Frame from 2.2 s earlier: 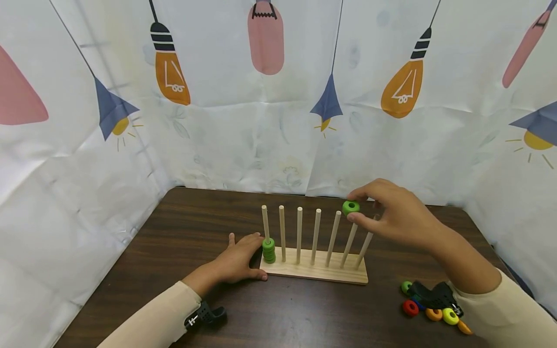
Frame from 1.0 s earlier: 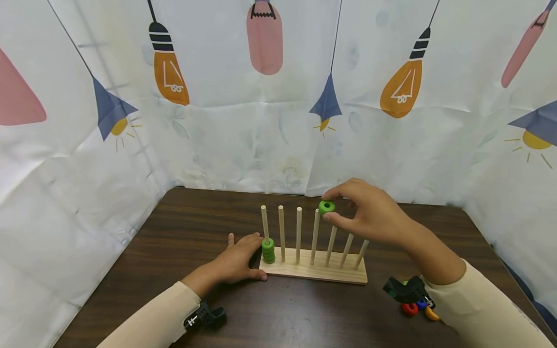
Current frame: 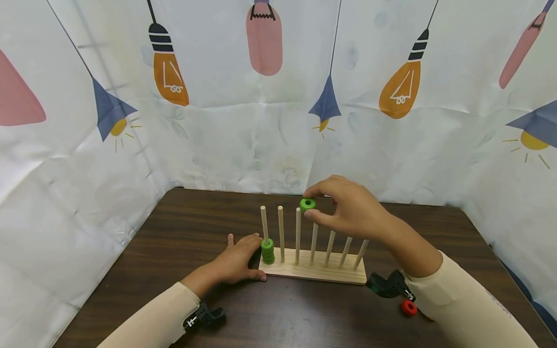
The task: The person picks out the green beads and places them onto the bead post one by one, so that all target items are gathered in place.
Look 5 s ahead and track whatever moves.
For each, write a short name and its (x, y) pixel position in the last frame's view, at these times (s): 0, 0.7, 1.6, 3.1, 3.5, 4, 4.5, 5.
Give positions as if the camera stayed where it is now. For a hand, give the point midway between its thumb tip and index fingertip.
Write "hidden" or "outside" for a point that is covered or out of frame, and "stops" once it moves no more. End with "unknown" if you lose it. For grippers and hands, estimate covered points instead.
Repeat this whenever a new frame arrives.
green ring bead: (307, 205) (296, 205) (275, 202) (266, 239) stops
right hand: (298, 210) (286, 209) (264, 207) (288, 201) (331, 196) (369, 205) (384, 227) (393, 257)

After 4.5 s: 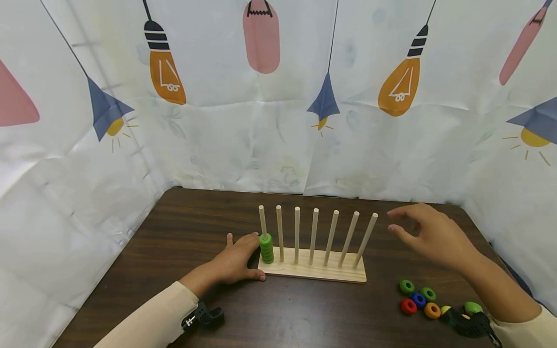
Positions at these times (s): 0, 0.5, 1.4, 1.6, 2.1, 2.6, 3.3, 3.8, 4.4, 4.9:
green ring bead: (406, 287) (406, 287) (407, 286) (406, 286) (406, 285) (405, 265) (406, 238) (404, 226) (399, 215) (390, 211)
right hand: (383, 226) (393, 256) (396, 292) (395, 293) (396, 290) (397, 271) (399, 242) (396, 230) (391, 220) (383, 216)

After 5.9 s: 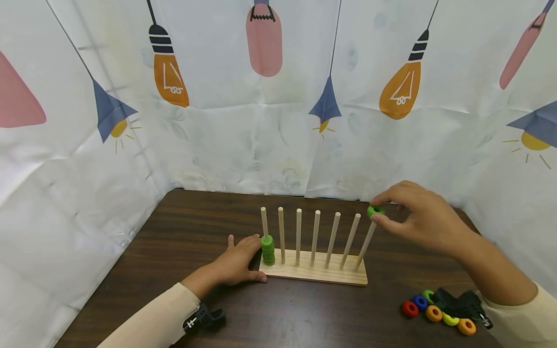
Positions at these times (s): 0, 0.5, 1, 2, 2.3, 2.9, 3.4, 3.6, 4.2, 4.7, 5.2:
green ring bead: (376, 212) (366, 211) (358, 211) (336, 209) (330, 208) (318, 207) (306, 206) (301, 207) (286, 206) (272, 203) (263, 205)
right hand: (368, 216) (358, 216) (349, 215) (326, 213) (319, 213) (306, 210) (294, 210) (289, 211) (272, 209) (259, 207) (249, 210)

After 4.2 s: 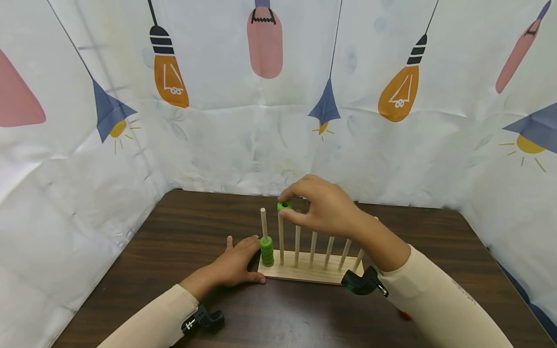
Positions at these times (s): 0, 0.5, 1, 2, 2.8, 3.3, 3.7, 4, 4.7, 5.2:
green ring bead: (285, 207) (272, 204) (262, 206) (265, 237) stops
right hand: (272, 210) (259, 208) (249, 210) (307, 207) (376, 221) (396, 252) (405, 278) (413, 293) (418, 300) (422, 296)

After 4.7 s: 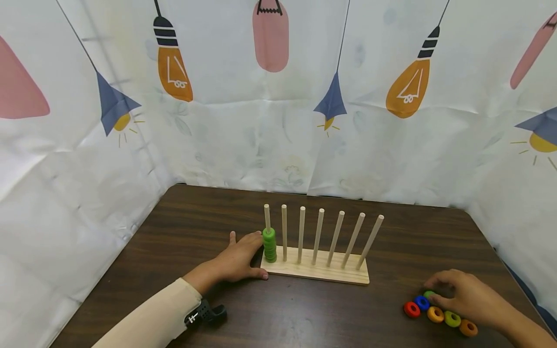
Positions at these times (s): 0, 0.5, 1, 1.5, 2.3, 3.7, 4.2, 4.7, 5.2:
green ring bead: (430, 297) (429, 290) (427, 283) (416, 258) (413, 232) (396, 214) (389, 212) (380, 212) (369, 211)
right hand: (422, 300) (427, 295) (420, 290) (410, 266) (408, 240) (391, 220) (381, 217) (373, 218) (363, 216)

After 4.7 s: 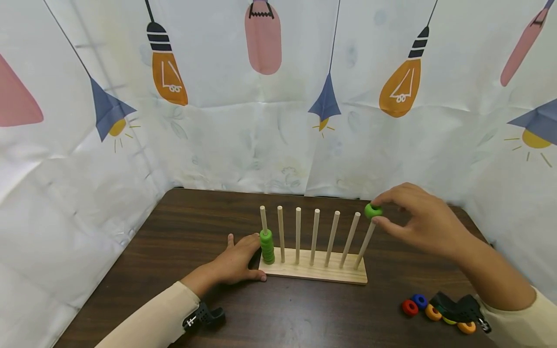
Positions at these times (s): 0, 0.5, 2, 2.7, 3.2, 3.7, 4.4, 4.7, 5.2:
green ring bead: (373, 211) (363, 210) (327, 208) (314, 208) (304, 207) (293, 205) (277, 204) (270, 204) (262, 204)
right hand: (368, 217) (358, 215) (321, 214) (306, 215) (296, 213) (285, 211) (268, 208) (260, 209) (252, 209)

